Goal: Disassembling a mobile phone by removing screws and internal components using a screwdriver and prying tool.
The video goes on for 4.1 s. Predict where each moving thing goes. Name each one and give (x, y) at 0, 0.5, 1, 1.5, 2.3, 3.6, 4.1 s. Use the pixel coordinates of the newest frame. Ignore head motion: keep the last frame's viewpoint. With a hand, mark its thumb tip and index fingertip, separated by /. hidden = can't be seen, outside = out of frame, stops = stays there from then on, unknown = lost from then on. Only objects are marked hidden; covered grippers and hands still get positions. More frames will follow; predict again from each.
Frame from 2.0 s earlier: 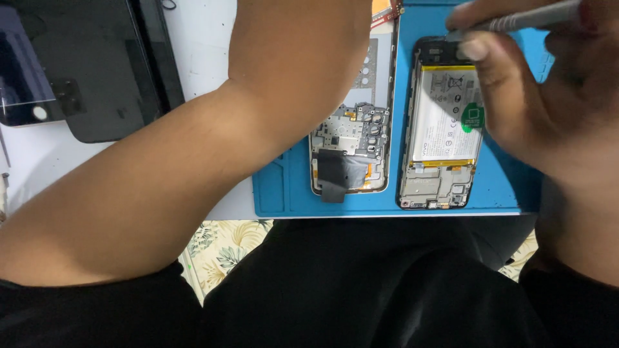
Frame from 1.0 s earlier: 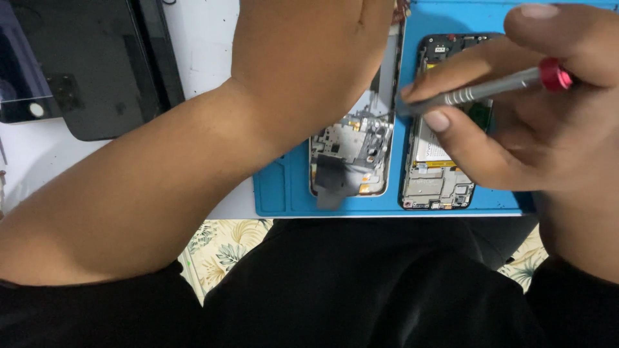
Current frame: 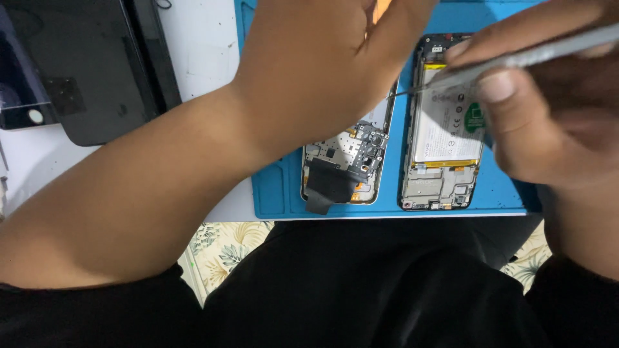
silver precision screwdriver with red cap: (527, 57) (541, 7) (547, 2) (551, 7) (560, 14) (569, 7) (579, 3)
right hand: (488, 73)/(460, 50) outside/(522, 7) (612, 3)/(541, 16) outside/(534, 5) (608, 14)/(530, 18) outside/(541, 15) outside/(542, 6)

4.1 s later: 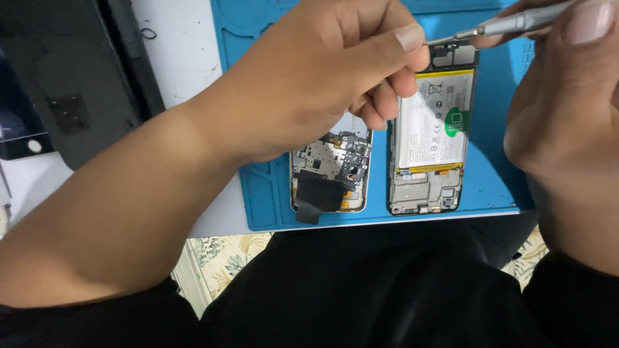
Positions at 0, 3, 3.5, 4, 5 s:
silver precision screwdriver with red cap: (537, 18) hidden (499, 17) (505, 15) (535, 5)
left hand: (416, 42)/(416, 76) (392, 33)/(416, 22) (412, 11)/(402, 37) (393, 4)/outside outside

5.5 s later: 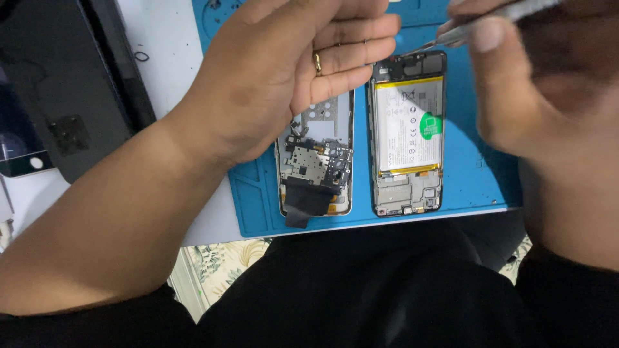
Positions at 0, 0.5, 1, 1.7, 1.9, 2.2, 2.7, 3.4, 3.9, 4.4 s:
silver precision screwdriver with red cap: (503, 16) (510, 28) (521, 31) (526, 43) (526, 42) (525, 46) (522, 51) (520, 49) (523, 51) (521, 55)
left hand: outside/(384, 4) (349, 3)/(394, 22) (364, 27)/(392, 45) (381, 63)/(383, 87) (381, 64)/(384, 87) (381, 64)/(384, 88) (382, 64)/(384, 88) (381, 69)/(384, 91) (380, 58)/(386, 89) (382, 57)/(384, 89)
right hand: (476, 28)/(466, 15) (454, 46)/outside (474, 42)/(464, 28) (481, 53)/(470, 38) (479, 56)/(469, 40) (478, 57)/(466, 39) (473, 61)/(466, 44) (475, 62)/(471, 41) stops

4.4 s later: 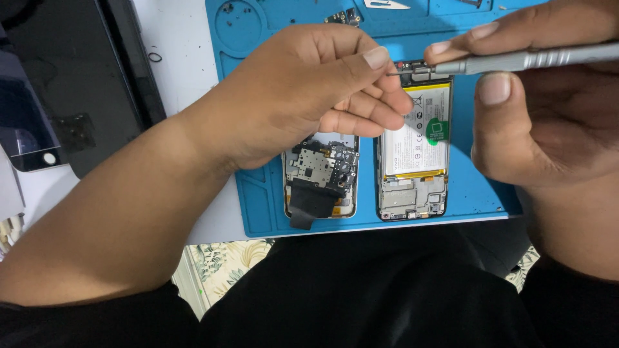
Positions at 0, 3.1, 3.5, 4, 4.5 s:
silver precision screwdriver with red cap: (532, 60) hidden hidden hidden (545, 51)
left hand: (393, 59)/(394, 92) (387, 61)/(391, 84) (381, 70)/(392, 81) (381, 72)/(393, 81) (386, 63)/(394, 80)

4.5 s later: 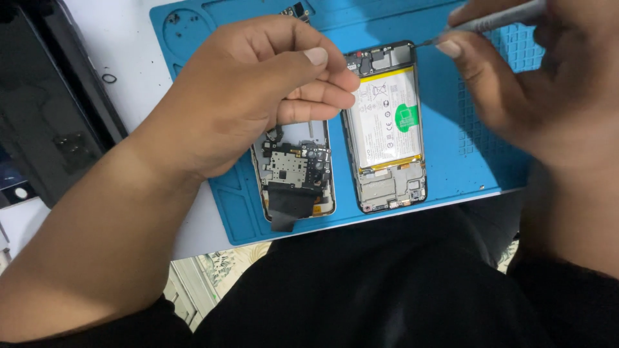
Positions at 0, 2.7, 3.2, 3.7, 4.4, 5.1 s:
silver precision screwdriver with red cap: (498, 19) hidden hidden hidden (480, 50) (472, 56)
left hand: (329, 54)/(343, 70) (331, 57)/(350, 37) (297, 20)/(325, 53) (328, 65)/(345, 59) (329, 63)/(345, 88) (334, 59)/(353, 89)

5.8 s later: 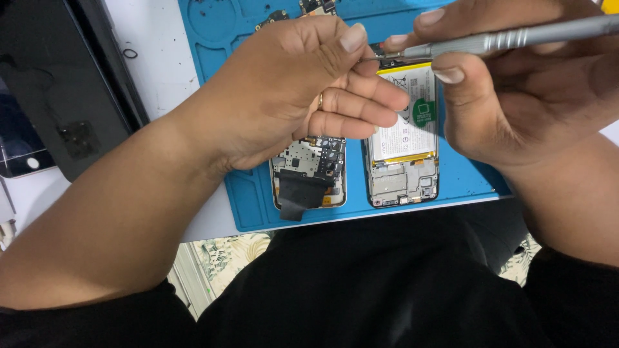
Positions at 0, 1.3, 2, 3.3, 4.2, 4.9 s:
silver precision screwdriver with red cap: (503, 41) (481, 31) (476, 34) (467, 41) (463, 43) (456, 39)
left hand: (364, 34)/(376, 73) (359, 57)/(351, 60) (355, 55)/(349, 62) (367, 78)/(350, 70) (366, 80)/(353, 70) (360, 77)/(354, 69)
right hand: (445, 50)/(576, 14) (430, 48)/(464, 11) (432, 44)/outside (430, 72)/(480, 1) (431, 80)/(460, 26) (426, 71)/(458, 24)

